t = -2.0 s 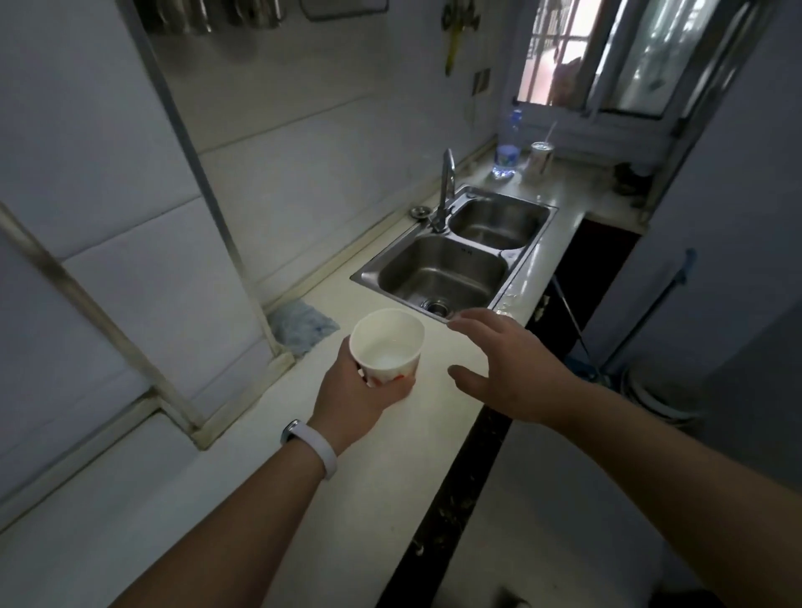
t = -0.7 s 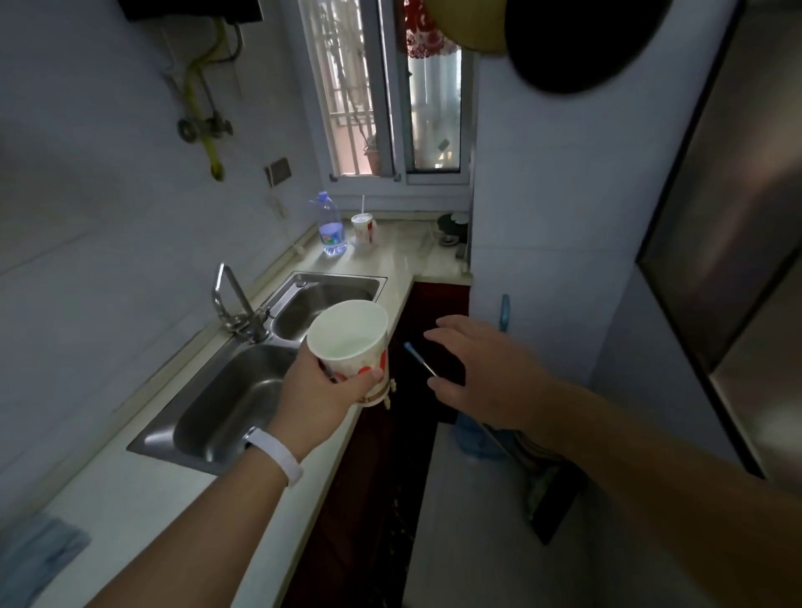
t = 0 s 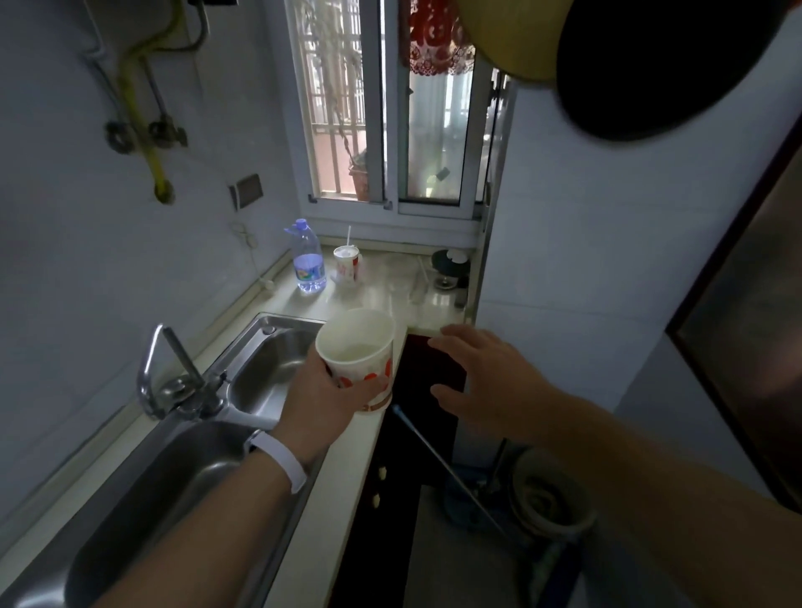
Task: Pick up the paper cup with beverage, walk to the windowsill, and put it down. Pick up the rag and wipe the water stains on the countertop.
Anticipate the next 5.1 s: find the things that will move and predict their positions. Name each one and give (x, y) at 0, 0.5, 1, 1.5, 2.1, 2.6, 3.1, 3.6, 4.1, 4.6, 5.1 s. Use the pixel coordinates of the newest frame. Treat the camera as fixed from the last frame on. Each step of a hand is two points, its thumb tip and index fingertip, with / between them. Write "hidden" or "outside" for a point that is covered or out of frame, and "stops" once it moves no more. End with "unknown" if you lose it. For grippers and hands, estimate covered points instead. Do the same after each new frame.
open white paper cup with red-orange print: (358, 355) (375, 299) (372, 250) (343, 248) (330, 257) (334, 274) stops
left hand: (387, 384)/(356, 333) (400, 316)/(373, 289) (394, 261)/(367, 242) (361, 256)/(338, 245) (343, 264)/(326, 255) (347, 280)/(329, 273) (350, 284)/(330, 277) (333, 268)/(315, 259) (344, 231)/(322, 221) (342, 260)/(305, 240) (286, 339)/(221, 320)
right hand: (431, 385)/(428, 334) (431, 311)/(424, 279) (432, 265)/(422, 241) (389, 249)/(379, 234) (359, 258)/(353, 244) (361, 268)/(357, 258) (363, 272)/(360, 263) (356, 257)/(350, 242) (367, 229)/(356, 217) (361, 244)/(341, 225) (304, 300)/(264, 277)

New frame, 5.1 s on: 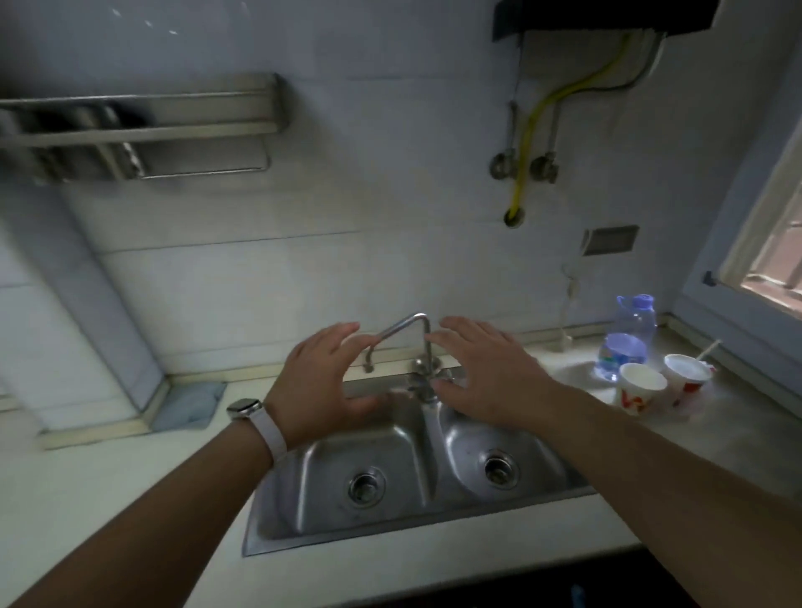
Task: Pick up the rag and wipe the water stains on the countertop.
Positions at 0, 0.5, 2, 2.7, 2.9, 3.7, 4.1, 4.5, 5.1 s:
blue-gray rag: (189, 405) (189, 405) (189, 405) (189, 405) (194, 408) (175, 413) (132, 419) (19, 519) outside
left hand: (384, 397)/(374, 341) (2, 504)/(19, 428) (42, 430)/(54, 400) (107, 443)/(123, 417) (109, 449)/(123, 421) (76, 440)/(91, 414) (16, 456)/(39, 427) outside outside
right hand: (433, 378)/(426, 332) (85, 461)/(95, 399) (107, 416)/(122, 390) (158, 421)/(173, 390) (155, 426)/(174, 392) (153, 399)/(157, 406) (95, 401)/(101, 413) outside outside

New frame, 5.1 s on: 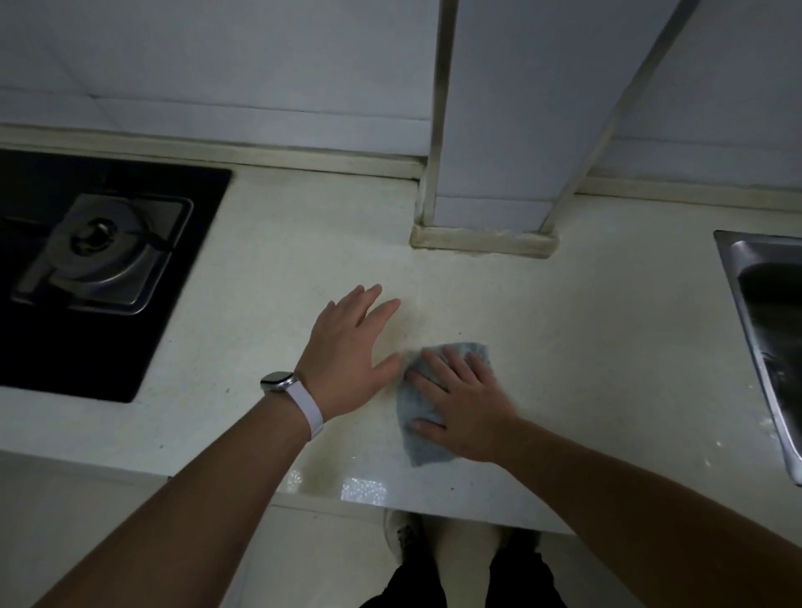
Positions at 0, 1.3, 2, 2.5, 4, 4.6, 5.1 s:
blue-gray rag: (441, 401) (474, 307) (566, 336) (536, 397) (392, 293) (505, 341) (609, 331)
left hand: (401, 353)/(392, 301) (434, 311)/(415, 275) (510, 320)/(486, 289) (493, 329)/(468, 293) (365, 301)/(349, 269) (499, 290)/(477, 259) (563, 297)/(535, 261)
right hand: (411, 423)/(412, 373) (447, 309)/(453, 270) (544, 334)/(556, 293) (504, 404)/(517, 353) (352, 308)/(368, 261) (477, 343)/(488, 298) (583, 328)/(599, 288)

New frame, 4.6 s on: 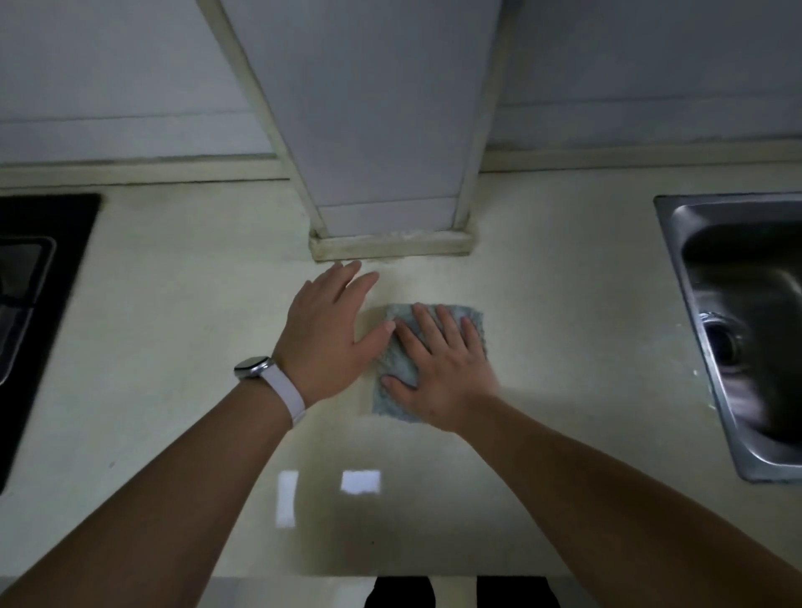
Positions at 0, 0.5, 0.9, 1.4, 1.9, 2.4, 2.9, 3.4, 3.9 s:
blue-gray rag: (426, 360) (547, 331) (552, 361) (528, 414) (524, 427) (526, 423) (562, 358) (600, 198) (556, 216)
left hand: (390, 319)/(372, 277) (467, 316)/(442, 270) (479, 342)/(454, 287) (466, 381)/(446, 314) (493, 385)/(488, 331) (509, 366)/(504, 355) (538, 304)/(536, 303) (573, 187)/(562, 190) (516, 155)/(515, 162)
right hand: (386, 373)/(400, 315) (507, 337)/(525, 285) (510, 368)/(528, 313) (483, 424)/(499, 362) (523, 391)/(524, 353) (553, 376)/(545, 361) (597, 315)/(582, 303) (635, 182)/(623, 174) (577, 164)/(565, 157)

